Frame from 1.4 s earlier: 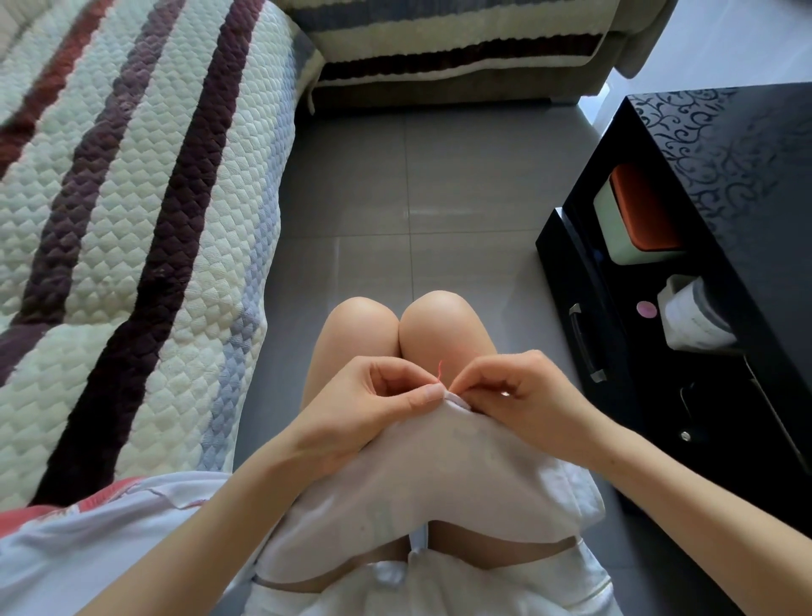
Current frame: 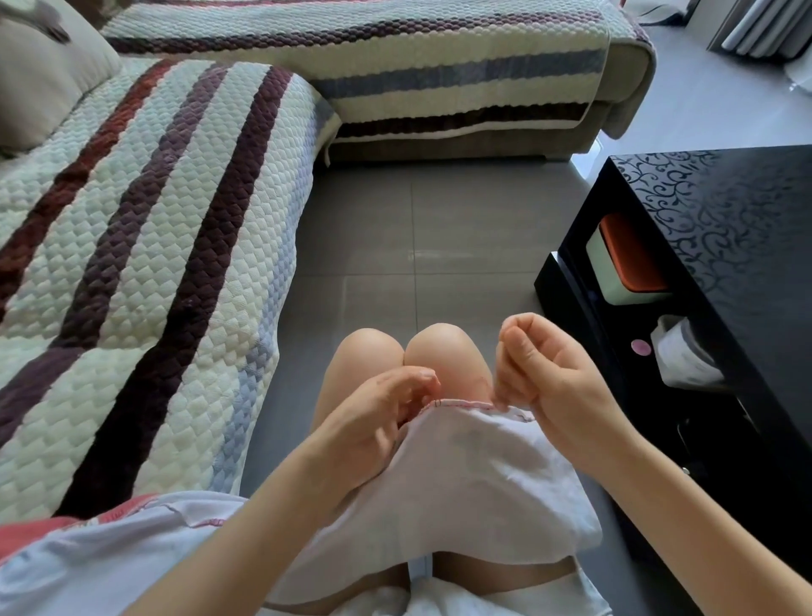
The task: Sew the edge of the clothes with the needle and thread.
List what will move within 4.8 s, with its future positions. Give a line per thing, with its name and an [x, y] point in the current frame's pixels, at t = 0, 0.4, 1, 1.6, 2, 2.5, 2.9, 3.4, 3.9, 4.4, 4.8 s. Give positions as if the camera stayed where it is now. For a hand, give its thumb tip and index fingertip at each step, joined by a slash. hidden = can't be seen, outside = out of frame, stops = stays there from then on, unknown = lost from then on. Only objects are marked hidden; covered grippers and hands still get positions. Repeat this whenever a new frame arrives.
sewing needle with red thread: [434, 380] [452, 320] [485, 316] [482, 291] [471, 392] [475, 313] [455, 368] [457, 410] stops
left hand: [446, 380]/[444, 383] [446, 309]/[455, 324] [450, 361]/[440, 363] [451, 411]/[448, 416] [455, 408]/[450, 414] [452, 419]/[448, 419] [453, 423]/[447, 419] [448, 419]/[447, 422] [453, 426]/[457, 424] [456, 419]/[457, 425] [450, 417]/[458, 425]
right hand: [508, 330]/[501, 346] [458, 342]/[451, 347] [491, 315]/[481, 324] [486, 290]/[480, 289] [471, 401]/[469, 401] [470, 312]/[480, 319] [465, 368]/[459, 375] [463, 404]/[450, 403] [464, 407]/[454, 414] stops

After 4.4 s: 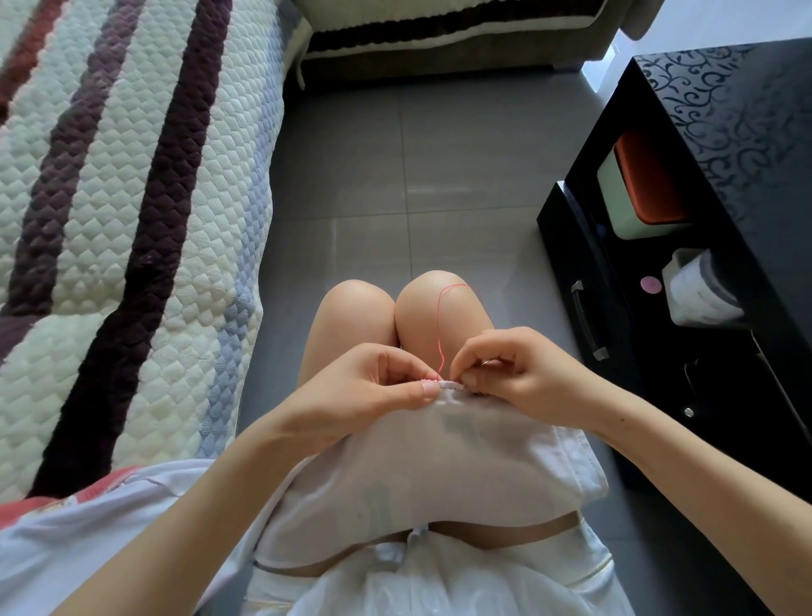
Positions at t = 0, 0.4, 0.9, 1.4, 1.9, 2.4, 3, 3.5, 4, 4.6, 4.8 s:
white garment with pink trim: [425, 467] [423, 468] [424, 470] [429, 468] [424, 483] [418, 498] [426, 483] [427, 474] [427, 474] [423, 486] [418, 483]
sewing needle with red thread: [450, 382] [450, 381] [451, 381] [459, 381] [442, 380] [443, 383] [449, 361] [441, 273] [473, 297] [615, 70] [463, 246]
left hand: [449, 388]/[451, 394] [442, 387]/[451, 394] [449, 384]/[457, 394] [454, 384]/[465, 399] [449, 381]/[462, 391] [456, 382]/[457, 392] [449, 360]/[455, 371] [444, 270]/[435, 293] [454, 308]/[443, 317] [428, 416]/[426, 413] [440, 411]/[430, 405]
right hand: [459, 375]/[450, 384] [460, 375]/[454, 385] [455, 377]/[448, 387] [472, 377]/[463, 385] [449, 371]/[441, 374] [448, 379]/[458, 385] [525, 294]/[518, 312] [486, 294]/[472, 295] [475, 288]/[478, 295] [610, 76]/[616, 73] [471, 240]/[459, 244]

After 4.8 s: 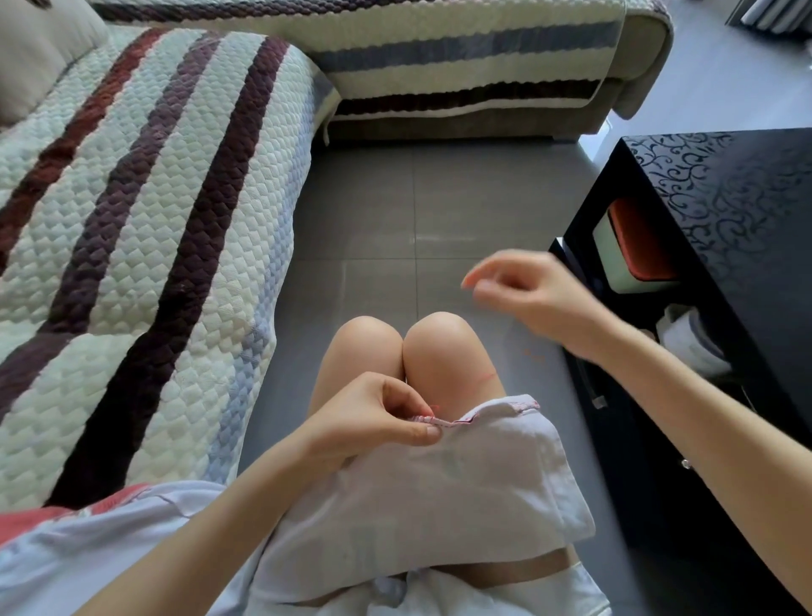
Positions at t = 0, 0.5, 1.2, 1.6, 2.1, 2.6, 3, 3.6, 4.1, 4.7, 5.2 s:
white garment with pink trim: [425, 502] [420, 504] [414, 501] [420, 500] [419, 502] [418, 501] [418, 500] [416, 496] [418, 503] [410, 512] [413, 512]
sewing needle with red thread: [471, 291] [447, 379] [448, 406] [450, 421] [448, 419] [447, 420] [447, 419] [441, 415] [446, 421] [438, 415] [461, 413]
left hand: [446, 439]/[437, 433] [459, 436]/[446, 439] [443, 435]/[437, 430] [442, 428]/[444, 429] [437, 423]/[441, 427] [437, 423]/[441, 424] [439, 422]/[442, 425] [440, 416]/[443, 427] [446, 415]/[442, 427] [451, 420]/[453, 428] [474, 415]/[470, 429]
right hand: [478, 286]/[468, 289] [446, 381]/[455, 388] [462, 395]/[456, 405] [460, 409]/[457, 420] [464, 407]/[459, 420] [462, 409]/[455, 422] [459, 409]/[453, 421] [446, 412]/[443, 421] [452, 418]/[443, 424] [448, 420]/[431, 419] [474, 405]/[463, 417]

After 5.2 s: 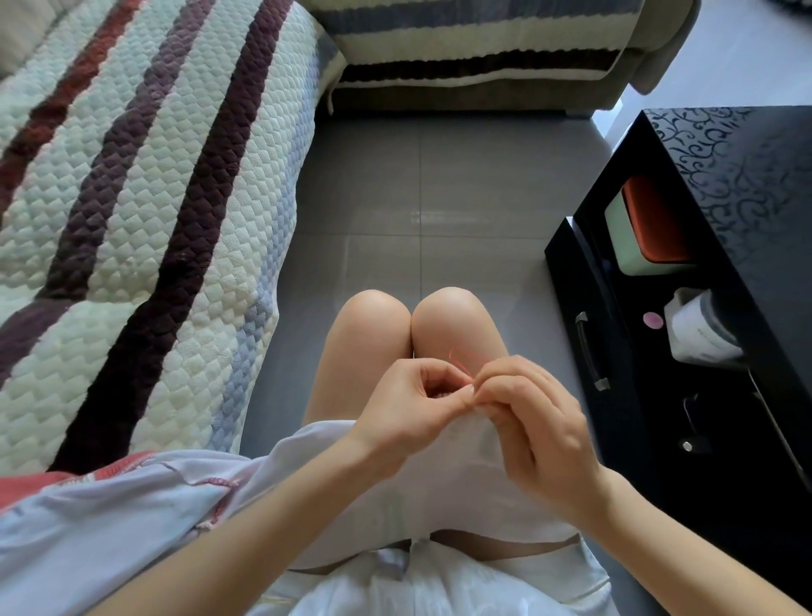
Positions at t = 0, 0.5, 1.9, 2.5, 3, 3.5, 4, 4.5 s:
white garment with pink trim: [425, 485] [442, 473] [448, 477] [442, 472] stops
sewing needle with red thread: [473, 387] [466, 366] [605, 146] [470, 376] [488, 341] [475, 368] [473, 393] [473, 394]
left hand: [485, 390]/[481, 404] [465, 365]/[468, 374] [480, 400]/[469, 405] [473, 406]/[465, 402] [476, 406]/[470, 404] [467, 404]/[466, 406] [471, 399]/[478, 403] [473, 398]/[484, 406]
right hand: [489, 379]/[477, 391] [540, 299]/[518, 303] [602, 146]/[598, 156] [475, 379]/[461, 381] [487, 341]/[492, 351] [484, 362]/[478, 368] [481, 386]/[470, 394] [478, 390]/[473, 399]

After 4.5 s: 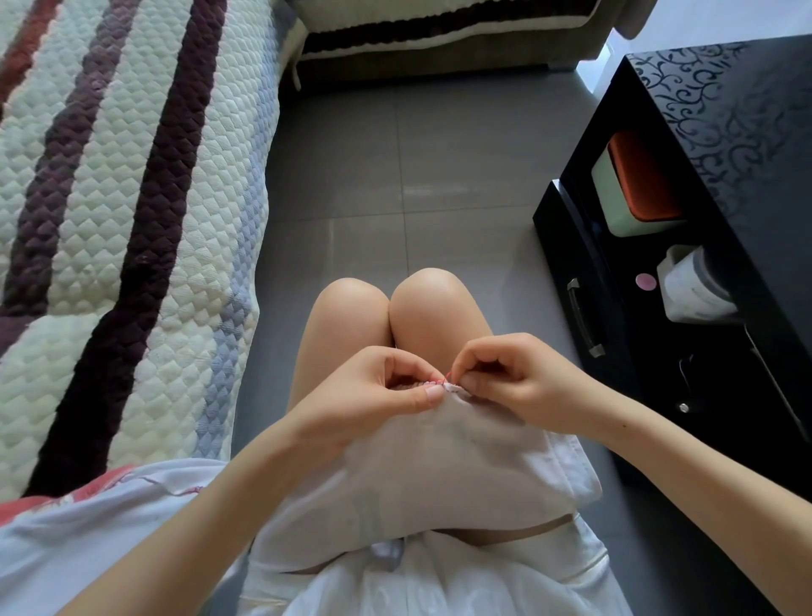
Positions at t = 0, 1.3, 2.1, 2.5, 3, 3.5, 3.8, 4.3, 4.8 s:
sewing needle with red thread: [452, 384] [446, 381] [442, 372] [421, 329] [456, 300] [481, 288] [578, 132] [471, 311] [482, 303]
left hand: [450, 389]/[461, 397] [458, 380]/[469, 388] [444, 371]/[448, 387] [420, 331]/[424, 351] [457, 300]/[457, 317] [465, 361]/[441, 356] [464, 394]/[453, 393] [464, 388]/[455, 393] [467, 398]/[459, 401]
right hand: [458, 378]/[451, 389] [451, 372]/[449, 374] [490, 307]/[497, 325] [532, 298]/[519, 310] [457, 340]/[453, 342] [482, 290]/[476, 296] [567, 141]/[547, 156] [465, 316]/[446, 313] [475, 308]/[485, 313]

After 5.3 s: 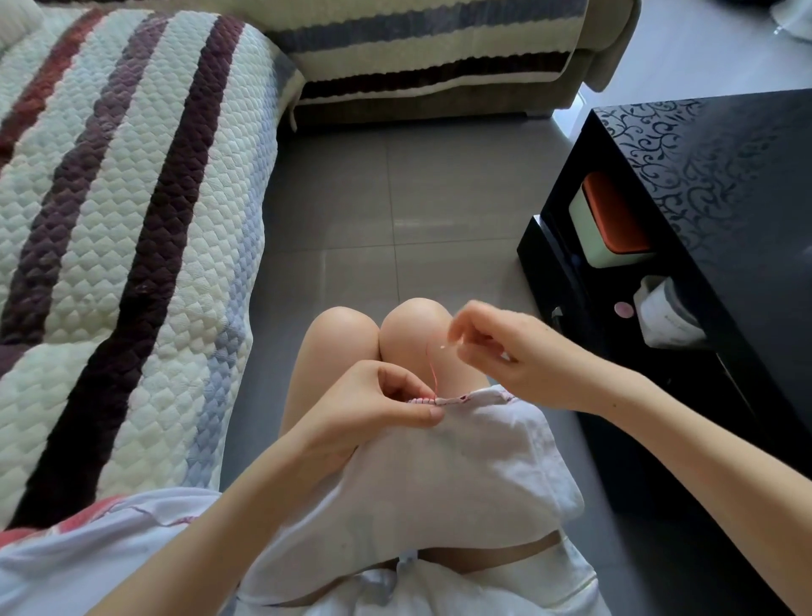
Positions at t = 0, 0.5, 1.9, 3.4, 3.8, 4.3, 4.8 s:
sewing needle with red thread: [448, 345] [450, 398] [454, 401] [427, 389] [426, 381] [436, 333] [444, 339]
left hand: [449, 418]/[445, 414] [448, 411]/[450, 412] [448, 402]/[458, 413] [436, 388]/[444, 399] [424, 379]/[430, 386] [449, 336]/[440, 349] [443, 332]/[436, 342]
right hand: [452, 347]/[450, 345] [461, 389]/[452, 398] [463, 396]/[458, 402] [446, 385]/[423, 390] [454, 339]/[461, 344] [462, 352]/[449, 361] [447, 351]/[444, 344]

